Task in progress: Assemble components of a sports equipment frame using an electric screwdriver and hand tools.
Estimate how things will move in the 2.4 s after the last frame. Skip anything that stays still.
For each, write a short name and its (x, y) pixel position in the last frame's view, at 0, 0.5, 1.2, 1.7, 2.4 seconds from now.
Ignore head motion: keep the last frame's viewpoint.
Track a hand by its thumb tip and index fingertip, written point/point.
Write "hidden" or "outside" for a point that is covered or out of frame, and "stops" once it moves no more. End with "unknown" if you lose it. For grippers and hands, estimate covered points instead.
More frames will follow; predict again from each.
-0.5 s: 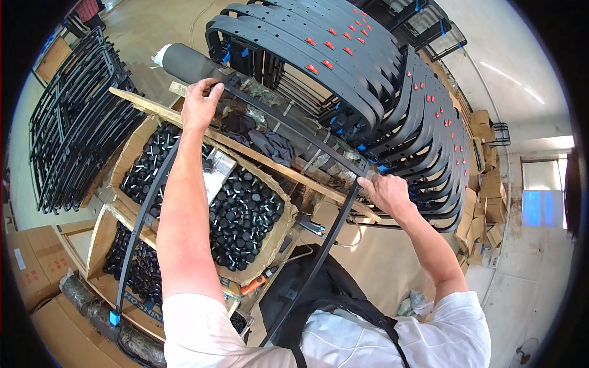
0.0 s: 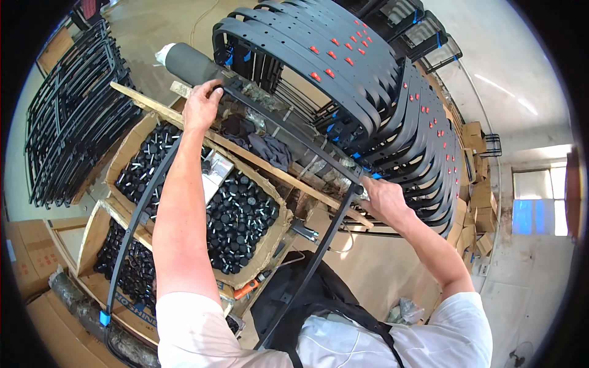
left hand: (220, 92)/(216, 84) (217, 93)/(216, 82) (217, 94)/(212, 79) (231, 92)/(203, 80) (189, 94)/(169, 79)
right hand: (366, 199)/(369, 191) (370, 206)/(371, 194) (365, 210)/(371, 197) (351, 189)/(363, 193) (348, 188)/(362, 195)

